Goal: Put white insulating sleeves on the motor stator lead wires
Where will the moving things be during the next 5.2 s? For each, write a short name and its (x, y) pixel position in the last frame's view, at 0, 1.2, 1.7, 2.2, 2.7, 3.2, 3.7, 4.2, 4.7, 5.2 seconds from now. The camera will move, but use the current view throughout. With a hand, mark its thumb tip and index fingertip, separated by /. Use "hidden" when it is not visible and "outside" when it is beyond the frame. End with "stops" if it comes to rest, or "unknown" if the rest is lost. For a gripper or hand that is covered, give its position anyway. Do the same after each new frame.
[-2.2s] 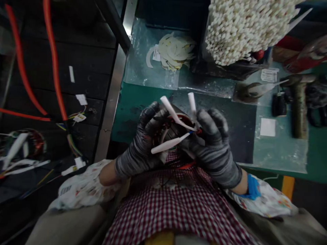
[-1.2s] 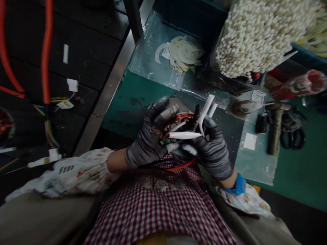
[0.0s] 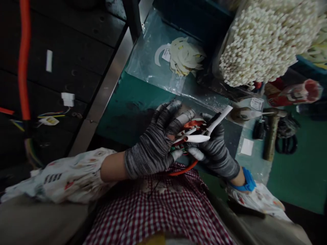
motor stator with orange cable: (190, 131) (172, 112) (171, 114) (173, 114) (171, 115) (171, 115) (171, 114) (169, 115) (174, 115) (170, 113)
thin white cable tie: hidden hidden (224, 145) (194, 138) (174, 134) (181, 135) (183, 132) (190, 124) (197, 116) (194, 104)
left hand: (183, 146)/(195, 115) (158, 134)/(172, 130) (177, 132)/(175, 131) (180, 135)/(173, 129) (180, 133)/(179, 129) (178, 133)/(177, 128) (177, 132)/(179, 127) (162, 126)/(170, 126) (149, 125)/(161, 129) (167, 125)/(166, 124)
right hand: (187, 146)/(186, 138) (237, 99)/(257, 92) (286, 131)/(282, 129) unknown

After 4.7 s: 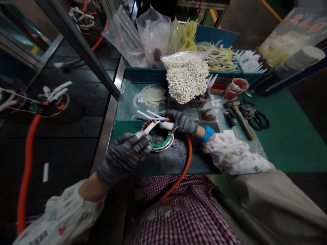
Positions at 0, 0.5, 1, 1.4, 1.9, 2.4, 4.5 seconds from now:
thin white cable tie: (175, 129) (171, 122) (173, 121) stops
thin white cable tie: hidden hidden hidden (177, 150) (168, 157) (162, 151) (166, 147)
small glue bottle with nozzle: (212, 114) (212, 114) (212, 114) (212, 114) (212, 114) (212, 114) (216, 108)
left hand: (143, 149)/(152, 149) (158, 145)/(157, 144) (161, 146)/(158, 145) (161, 146)/(156, 147) (165, 150)/(158, 146) (162, 150)/(158, 147) (152, 128)/(155, 120)
right hand: (160, 128)/(156, 120) (174, 116)/(170, 111) (163, 88)/(166, 85) (195, 128)/(198, 128) (183, 169)/(178, 166) (159, 135)/(156, 138) (213, 110)/(218, 111)

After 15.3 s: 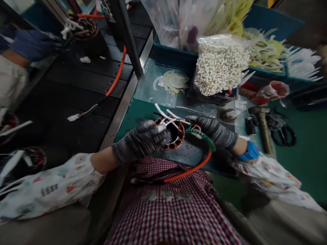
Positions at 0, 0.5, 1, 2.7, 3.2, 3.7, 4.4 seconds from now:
curved white insulation paper: (155, 82) (155, 82) (155, 82) (155, 82) (158, 82) (168, 104) (177, 142)
left hand: (154, 141)/(165, 143) (163, 135)/(169, 143) (167, 143)/(171, 140) (187, 145)/(192, 134) (161, 73)/(154, 75) (152, 107)/(159, 95) (177, 159)/(173, 142)
right hand: (192, 133)/(183, 124) (170, 130)/(170, 138) (185, 135)/(179, 140) (215, 126)/(208, 125) (195, 139)/(188, 135) (209, 131)/(196, 131) (193, 140)/(193, 129)

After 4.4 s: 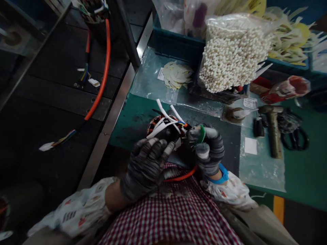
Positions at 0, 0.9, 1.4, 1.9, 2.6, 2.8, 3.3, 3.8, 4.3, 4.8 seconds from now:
motor stator with orange cable: (165, 133) (165, 131) (174, 145) (176, 144) (176, 148) (177, 146) (183, 145) (189, 144) (173, 140) (157, 124)
left hand: (176, 163)/(172, 145) (144, 136)/(142, 107) (168, 164)/(171, 125) (174, 162)/(172, 126) (181, 171)/(179, 134) (184, 171)/(174, 133) (188, 163)/(184, 133) (192, 161)/(192, 134) (173, 149)/(169, 119) (149, 132)/(159, 131)
right hand: (195, 145)/(195, 132) (156, 147)/(153, 141) (169, 157)/(162, 156) (182, 156)/(177, 148) (177, 156)/(185, 131) (181, 155)/(190, 132) (190, 159)/(192, 142) (193, 159)/(186, 147) (176, 149)/(171, 131) (169, 120)/(168, 116)

